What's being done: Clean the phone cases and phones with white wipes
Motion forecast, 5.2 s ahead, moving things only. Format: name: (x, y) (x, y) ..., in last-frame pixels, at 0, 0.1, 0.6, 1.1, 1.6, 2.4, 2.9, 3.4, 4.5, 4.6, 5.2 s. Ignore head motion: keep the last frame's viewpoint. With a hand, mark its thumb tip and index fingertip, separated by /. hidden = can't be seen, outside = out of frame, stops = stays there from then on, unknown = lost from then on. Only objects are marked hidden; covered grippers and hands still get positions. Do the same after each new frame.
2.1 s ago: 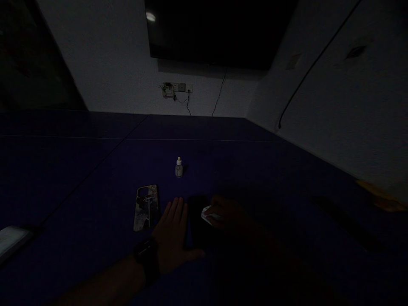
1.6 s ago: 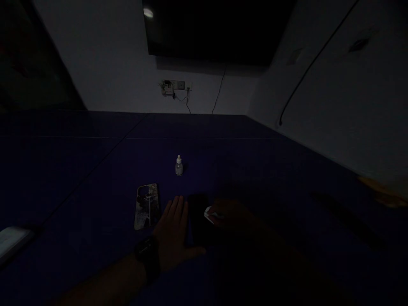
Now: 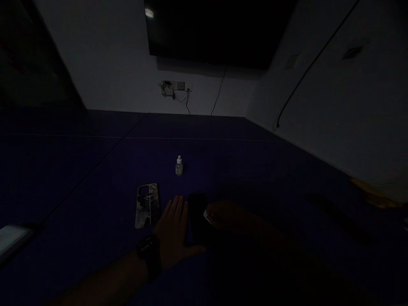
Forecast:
white wipe: (207, 217) (204, 218) (200, 213) (206, 209) (206, 210) (204, 212) (206, 215) (194, 221) (194, 213) (192, 219) (202, 217)
right hand: (207, 217)/(208, 219) (203, 219)/(206, 220) (200, 215)/(204, 216) (207, 212)/(206, 212) (205, 212)/(204, 212) (204, 217)/(201, 217) (205, 218)/(202, 218) (195, 224)/(196, 224) (195, 217)/(194, 217) (194, 223)/(193, 223) (199, 219)/(197, 218)

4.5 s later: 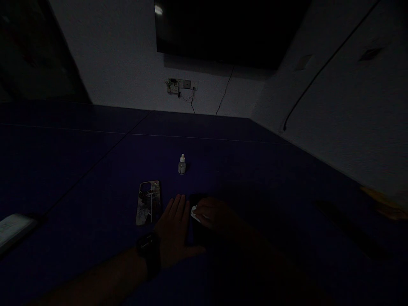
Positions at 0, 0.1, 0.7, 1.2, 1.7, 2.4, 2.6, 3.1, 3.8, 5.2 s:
white wipe: (195, 213) (193, 220) (203, 218) (202, 214) (205, 210) (201, 222) (206, 213) (202, 214) (205, 211) (210, 224)
right hand: (196, 217)/(196, 218) (195, 223)/(194, 223) (200, 219)/(198, 219) (201, 217)/(199, 216) (204, 213)/(204, 214) (201, 224)/(200, 224) (206, 215)/(204, 215) (204, 216)/(202, 217) (206, 213)/(203, 214) (208, 226)/(207, 228)

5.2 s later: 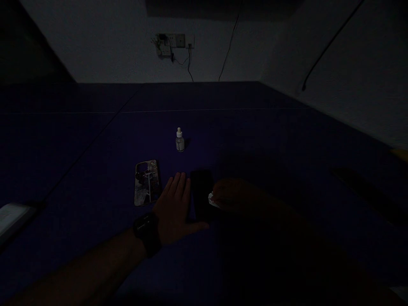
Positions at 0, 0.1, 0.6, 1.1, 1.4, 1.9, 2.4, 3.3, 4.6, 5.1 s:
white wipe: (213, 200) (212, 195) (206, 196) (209, 202) (206, 199) (208, 203) (196, 198) (203, 193) (208, 200) (212, 202)
right hand: (210, 202)/(210, 203) (210, 199)/(209, 200) (209, 199)/(208, 200) (209, 200)/(210, 202) (209, 200)/(209, 201) (209, 202)/(210, 204) (196, 199)/(197, 200) (200, 194)/(200, 196) (206, 203)/(206, 206) (208, 205)/(209, 207)

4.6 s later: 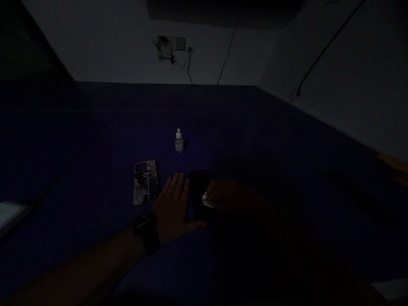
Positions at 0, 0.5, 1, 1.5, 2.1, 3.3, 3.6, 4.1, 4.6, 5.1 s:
white wipe: (207, 201) (210, 202) (213, 202) (208, 203) (207, 209) (197, 196) (199, 218) (200, 205) (199, 200) (199, 179)
right hand: (205, 204)/(204, 206) (207, 205)/(207, 207) (209, 204)/(210, 205) (206, 204)/(206, 205) (206, 215)/(204, 215) (197, 199)/(195, 200) (200, 217)/(199, 217) (198, 203)/(198, 203) (197, 198)/(198, 199) (195, 178)/(192, 178)

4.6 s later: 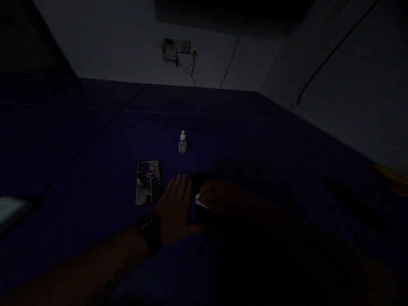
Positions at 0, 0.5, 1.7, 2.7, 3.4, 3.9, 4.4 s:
white wipe: (201, 201) (201, 181) (205, 184) (210, 195) (206, 185) stops
marble-patterned phone case: (149, 182) (149, 182) (149, 182) (146, 177) (147, 171) stops
left hand: (210, 229)/(193, 183) (209, 229)/(193, 182) (210, 229)/(193, 182) (202, 226)/(194, 173) (198, 220)/(195, 164) stops
right hand: (199, 200)/(200, 200) (197, 180)/(195, 180) (200, 182)/(197, 183) (204, 194)/(201, 195) (202, 183)/(198, 184) (200, 189)/(198, 190) (202, 185)/(199, 186)

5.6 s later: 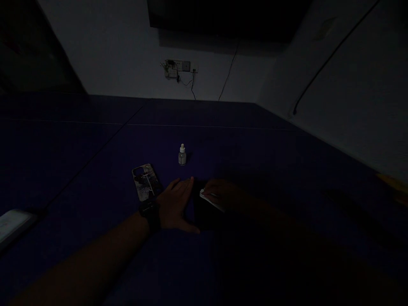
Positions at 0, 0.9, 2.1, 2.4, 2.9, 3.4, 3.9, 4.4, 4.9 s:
white wipe: (209, 199) (212, 197) (215, 223) (217, 221) (200, 225) (207, 221) (215, 214) (198, 212) (214, 205)
right hand: (204, 196)/(201, 198) (209, 195)/(205, 196) (214, 225)/(209, 225) (217, 223)/(214, 223) (199, 228)/(198, 230) (207, 224)/(205, 225) (214, 215)/(211, 217) (195, 213)/(193, 215) (212, 206)/(208, 206)

